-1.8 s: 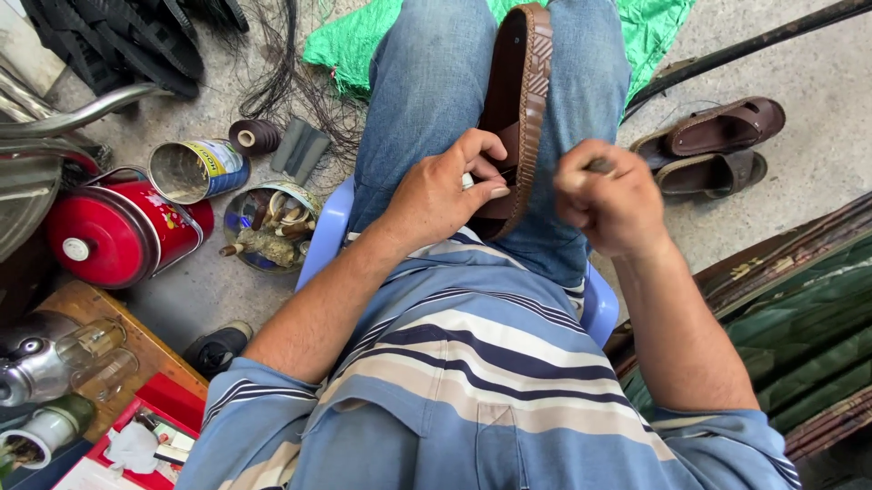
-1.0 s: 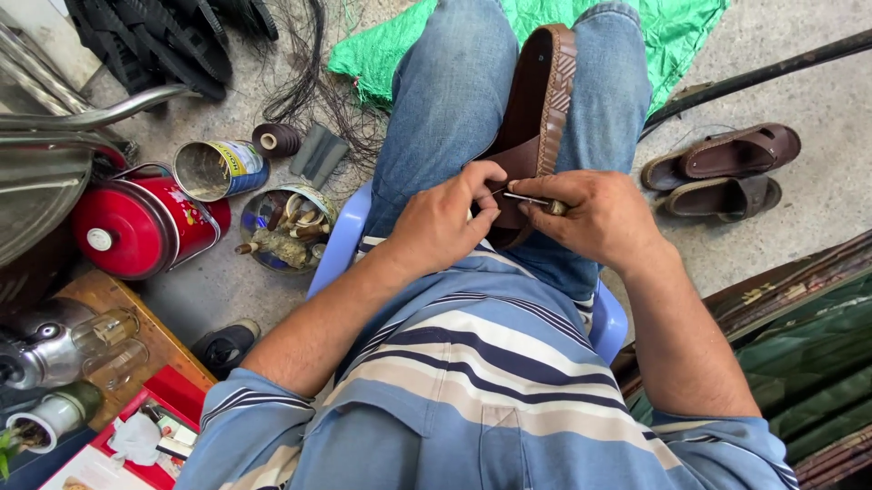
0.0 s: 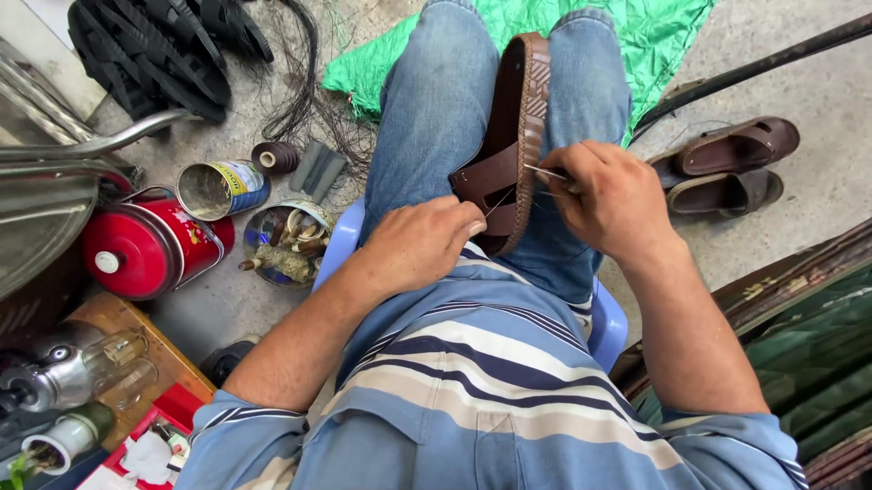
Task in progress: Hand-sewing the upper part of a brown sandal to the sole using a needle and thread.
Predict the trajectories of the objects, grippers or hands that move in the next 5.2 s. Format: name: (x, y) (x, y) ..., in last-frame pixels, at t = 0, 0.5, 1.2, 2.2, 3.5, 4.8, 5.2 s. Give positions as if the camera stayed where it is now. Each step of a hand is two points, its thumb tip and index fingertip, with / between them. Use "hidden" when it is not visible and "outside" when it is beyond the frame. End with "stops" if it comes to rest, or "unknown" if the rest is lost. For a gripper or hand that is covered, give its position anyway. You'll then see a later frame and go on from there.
wooden-handled sewing awl: (559, 178) (583, 190) (638, 121) hidden hidden (297, 199) (308, 205)
dark stitching thread: (499, 203) (532, 185) hidden hidden hidden hidden hidden
left hand: (474, 226)/(476, 227) (503, 225)/(484, 185) (352, 147)/(338, 160) (287, 286)/(298, 297) (286, 235)/(295, 239) (296, 193)/(289, 158) (269, 173)/(282, 172)
right hand: (549, 183)/(551, 168) (547, 194)/(542, 180) (650, 152)/(651, 94) (308, 221)/(303, 202) (305, 212)/(293, 199) (293, 220)/(289, 180) (315, 226)/(310, 187)

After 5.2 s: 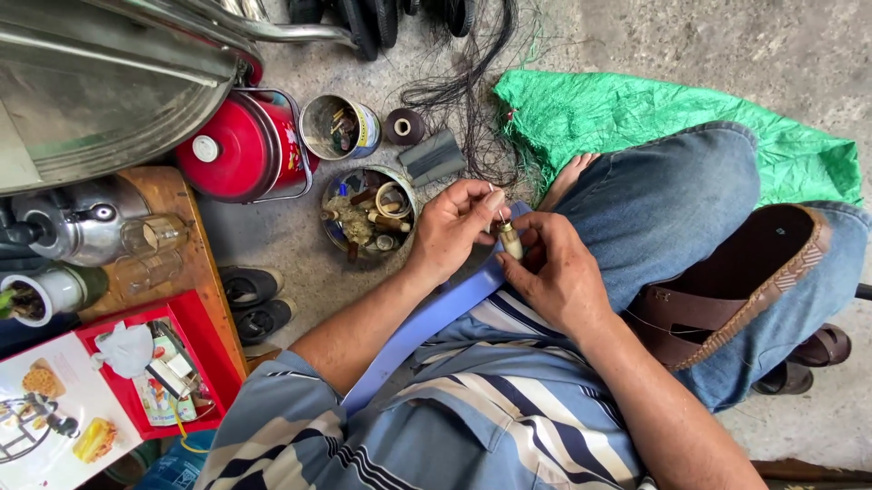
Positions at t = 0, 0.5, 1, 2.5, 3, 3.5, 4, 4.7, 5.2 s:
brown sandal with patterned sole edge: (729, 289) (729, 289) (729, 289) (740, 293) (741, 295) (737, 293) (743, 293) (755, 315) (755, 315)
wooden-handled sewing awl: (511, 241) (561, 263) (804, 344) (775, 370) hidden hidden hidden (787, 370) (787, 370)
left hand: (500, 196)/(500, 194) (519, 211)/(528, 215) (613, 266)/(606, 274) (697, 346)/(752, 292) (694, 333)/(764, 296) (690, 339)/(763, 295) (682, 334)/(760, 292) (663, 421)/(671, 416) (675, 376)/(667, 337)
right hand: (500, 260)/(519, 224) (546, 276)/(568, 251) (805, 362)/(819, 324) (773, 386)/(758, 347) (769, 385)/(755, 342) (750, 372)/(739, 332) (740, 348)/(752, 340) (727, 382)/(735, 373) (683, 443)/(685, 423)

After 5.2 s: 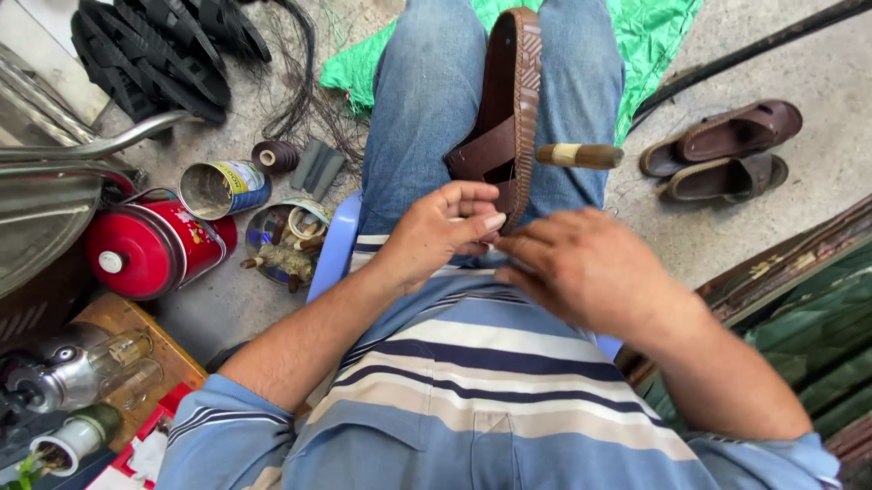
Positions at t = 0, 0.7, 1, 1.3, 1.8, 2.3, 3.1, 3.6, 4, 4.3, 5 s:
wooden-handled sewing awl: (575, 155) (575, 155) (575, 155) hidden hidden hidden hidden hidden (595, 172) (584, 165) (599, 180)
dark stitching thread: (510, 204) (511, 182) (512, 180) (483, 221) (506, 168) (507, 183) hidden hidden (529, 163) (536, 161) (525, 171)
left hand: (499, 220)/(494, 193) (501, 202)/(506, 194) (503, 199)/(504, 193) (473, 233)/(474, 238) (490, 181)/(495, 171) (502, 192)/(479, 167) (499, 173)/(485, 160) (499, 169)/(485, 162) (498, 170)/(494, 156) (512, 173)/(496, 153) (505, 160)/(498, 151)
right hand: (503, 270)/(500, 252) (537, 203)/(539, 187) (488, 293)/(477, 276) (545, 178)/(530, 154) (547, 155)/(531, 146) (545, 144)/(532, 146) (524, 143)/(533, 148) (552, 183)/(525, 146) (569, 202)/(561, 136) (543, 166)/(548, 155) (557, 185)/(568, 203)

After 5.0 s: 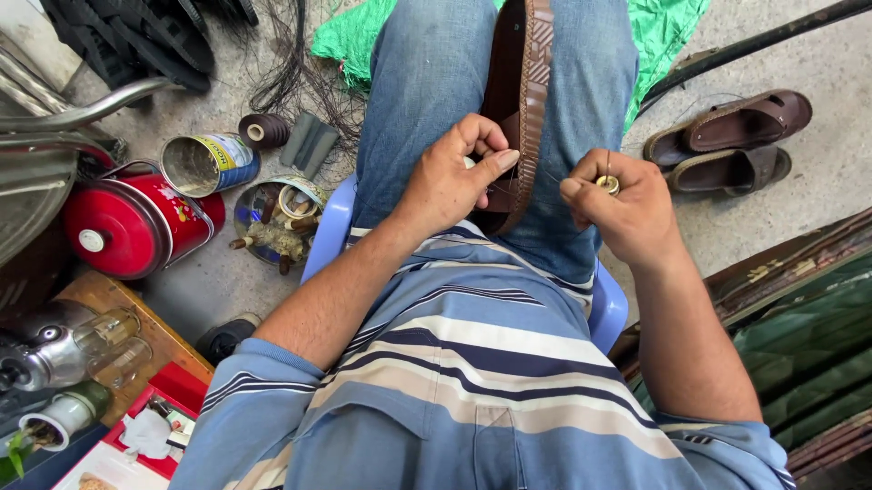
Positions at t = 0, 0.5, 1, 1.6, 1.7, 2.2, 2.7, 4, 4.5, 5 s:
brown sandal with patterned sole edge: (518, 113) (516, 109) (515, 110) (511, 119) (511, 119) (511, 119) (514, 119) (519, 123) (534, 105) (536, 103)
wooden-handled sewing awl: (608, 182) (596, 184) (566, 154) (635, 151) (644, 151) (609, 134) (618, 157) hidden (589, 180) (590, 173)
dark stitching thread: (531, 169) (522, 179) (560, 152) (584, 135) (581, 143) (584, 75) (552, 148) hidden (588, 136) (605, 108)
left hand: (509, 155)/(502, 144) (517, 192)/(511, 149) (488, 184)/(477, 160) (441, 209)/(438, 164) (458, 207)/(441, 160) (459, 208)/(461, 213) (501, 201)/(483, 162) (441, 168)/(448, 121) (533, 132)/(522, 168) (519, 147)/(514, 124)
right hand: (563, 186)/(574, 205) (552, 189)/(541, 178) (523, 155)/(522, 142) (870, 93)/(866, 76) (623, 154)/(612, 117) (559, 129)/(563, 114) (568, 148)/(560, 132) (605, 197)/(580, 149) (544, 181)/(566, 159) (541, 182)/(569, 162)

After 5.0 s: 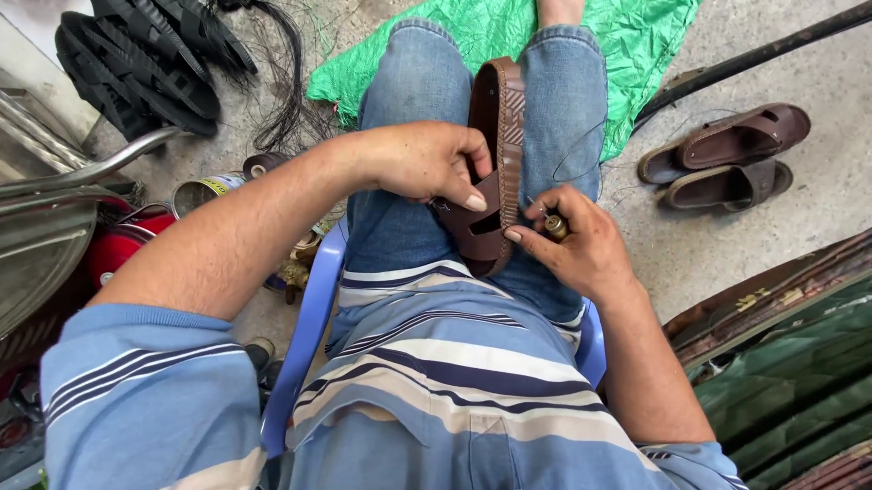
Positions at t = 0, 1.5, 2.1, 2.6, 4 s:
wooden-handled sewing awl: (555, 225) (561, 208) (567, 207) hidden hidden
left hand: (482, 206)/(480, 179) (486, 223)/(493, 169) (488, 223)/(501, 163) (505, 228)/(509, 169) (468, 190)/(519, 171)
right hand: (509, 232)/(534, 214) (555, 221)/(513, 199) (557, 216)/(518, 196) (538, 225)/(518, 194) (538, 247)/(520, 207)

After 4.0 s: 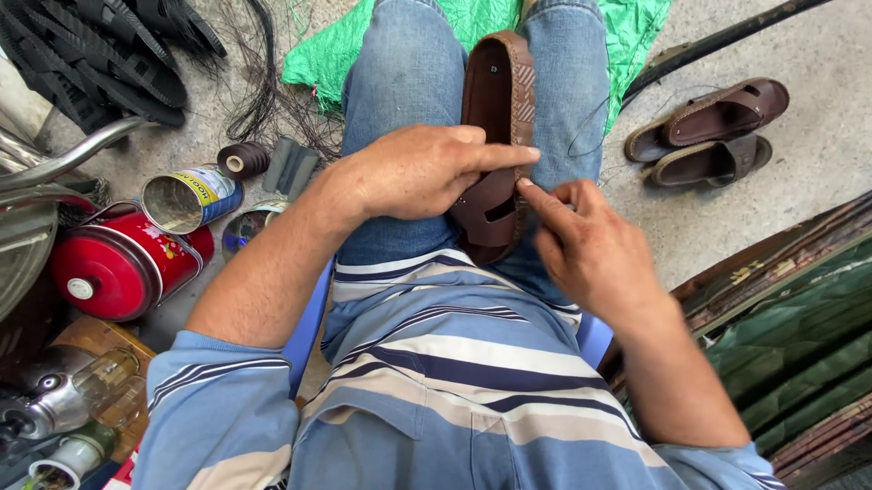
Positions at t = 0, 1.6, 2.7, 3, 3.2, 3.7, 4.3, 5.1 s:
wooden-handled sewing awl: hidden (865, 169) (583, 198) (585, 192) (583, 195) (583, 200) (570, 201) (554, 203)
dark stitching thread: (575, 140) hidden (531, 188) (531, 188) (529, 191) (529, 193) (587, 177) (552, 187)
left hand: (470, 173)/(524, 151) (445, 192)/(479, 139) (487, 119)/(510, 112) (469, 184)/(496, 162) (475, 163)/(500, 154) (464, 162)/(494, 152) (204, 110)/(203, 78) (507, 208)/(504, 139)
right hand: (543, 230)/(524, 189) (855, 162)/(854, 140) (539, 196)/(539, 192) (545, 194)/(542, 188) (538, 192)/(537, 187) (536, 193)/(536, 189) (662, 201)/(643, 161) (529, 208)/(530, 182)

